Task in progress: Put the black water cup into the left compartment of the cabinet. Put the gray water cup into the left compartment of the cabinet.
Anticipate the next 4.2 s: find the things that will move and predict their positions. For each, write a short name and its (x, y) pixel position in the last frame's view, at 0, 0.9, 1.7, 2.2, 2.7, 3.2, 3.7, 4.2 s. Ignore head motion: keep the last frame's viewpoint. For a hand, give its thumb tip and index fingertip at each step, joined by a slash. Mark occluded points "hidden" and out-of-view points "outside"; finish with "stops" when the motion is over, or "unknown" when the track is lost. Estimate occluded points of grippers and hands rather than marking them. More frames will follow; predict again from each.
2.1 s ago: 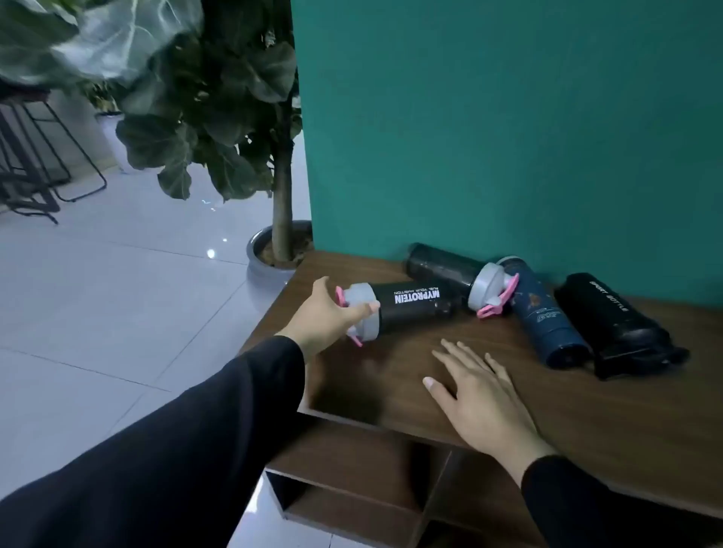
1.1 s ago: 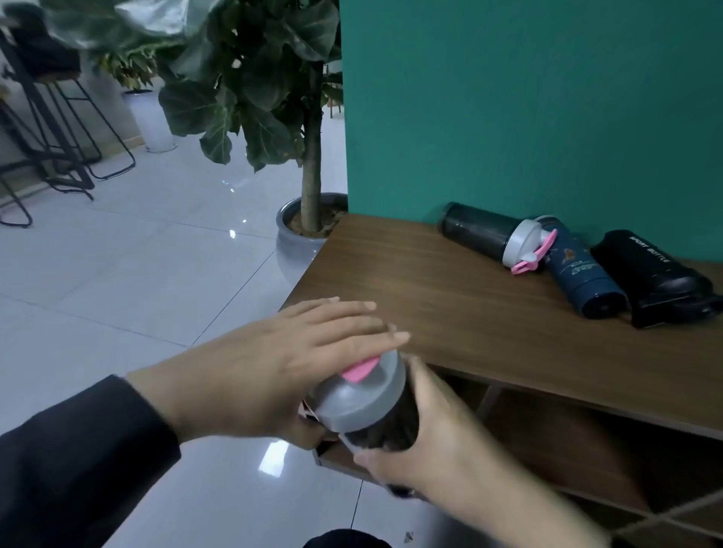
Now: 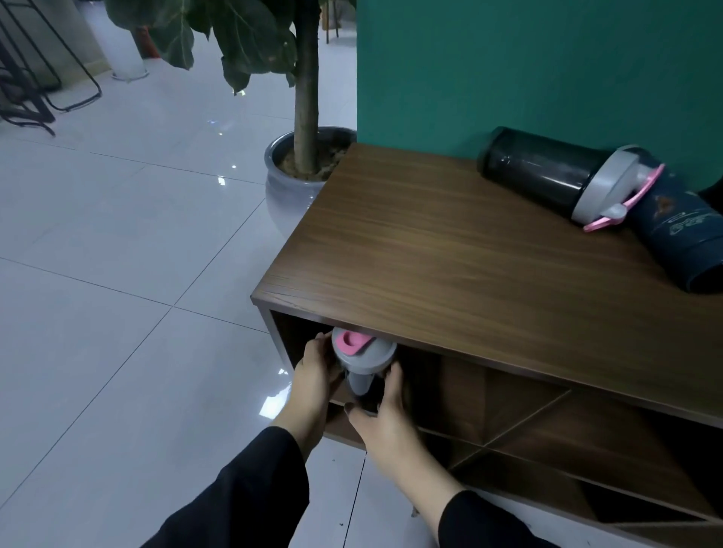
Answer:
black shaker bottle with gray and pink lid: (365, 366) (353, 356) stops
dark gray shaker bottle with gray and pink lid: (565, 180) (565, 180) (538, 182) hidden hidden hidden hidden (454, 383)
left hand: (325, 342)/(353, 338) (513, 296)/(513, 311) (496, 264)/(486, 230) unknown
right hand: (348, 409)/(378, 356) (627, 249)/(634, 228) (551, 205)/(572, 170) unknown

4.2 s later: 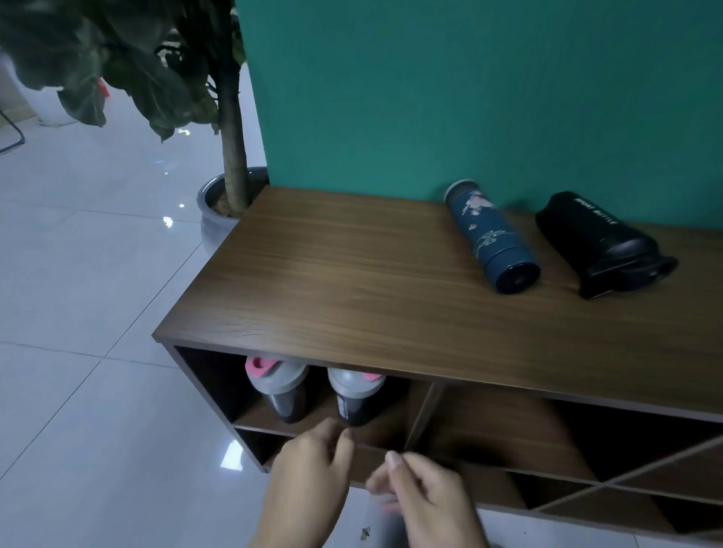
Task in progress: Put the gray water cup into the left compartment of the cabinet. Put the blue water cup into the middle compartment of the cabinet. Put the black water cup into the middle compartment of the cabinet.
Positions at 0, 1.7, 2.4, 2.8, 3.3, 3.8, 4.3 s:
blue patterned thermos: (491, 237) (529, 495) (477, 409) (471, 405) (466, 411) stops
black sport bottle: (602, 244) (602, 244) (602, 244) (602, 244) (602, 244) (602, 244) (587, 240)

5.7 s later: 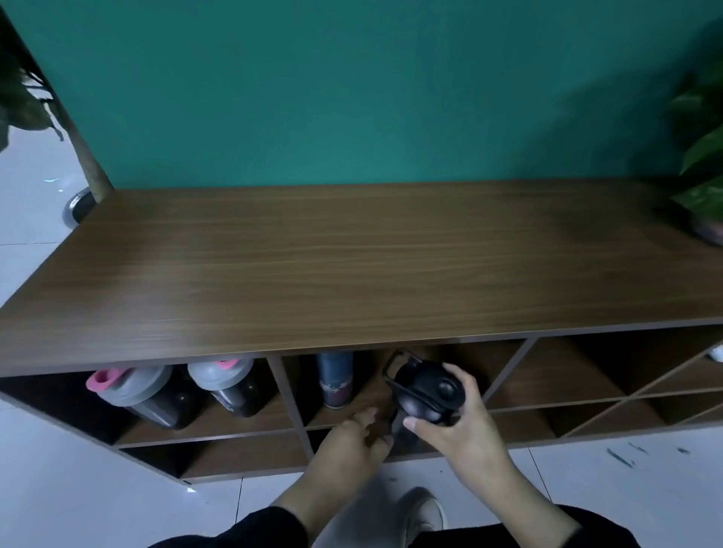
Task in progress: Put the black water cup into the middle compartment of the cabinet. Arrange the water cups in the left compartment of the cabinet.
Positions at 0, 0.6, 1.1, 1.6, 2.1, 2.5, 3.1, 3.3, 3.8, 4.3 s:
dark gray shaker bottle with gray and pink lid: (229, 384) (229, 384) (229, 384) (229, 384) (229, 384) (229, 384) (229, 384) (229, 384) (228, 378) (244, 377)
black sport bottle: (423, 398) (425, 370) (423, 374) (423, 373) (427, 368) stops
left hand: (391, 437)/(389, 407) (415, 404)/(415, 360) (415, 404)/(398, 364) (416, 401)/(404, 354) (347, 397)/(337, 393) (340, 401)/(346, 380) (325, 422)/(332, 420) (257, 440)/(269, 430) (218, 407)/(217, 377) (234, 375)/(235, 363)
right hand: (403, 429)/(434, 368) (400, 369)/(439, 330) (415, 393)/(445, 356) (425, 394)/(438, 371) (366, 392)/(367, 361) (363, 403)/(359, 393) (357, 430)/(359, 448) (290, 464)/(293, 476) (242, 376)/(235, 388) (239, 409)/(262, 378)

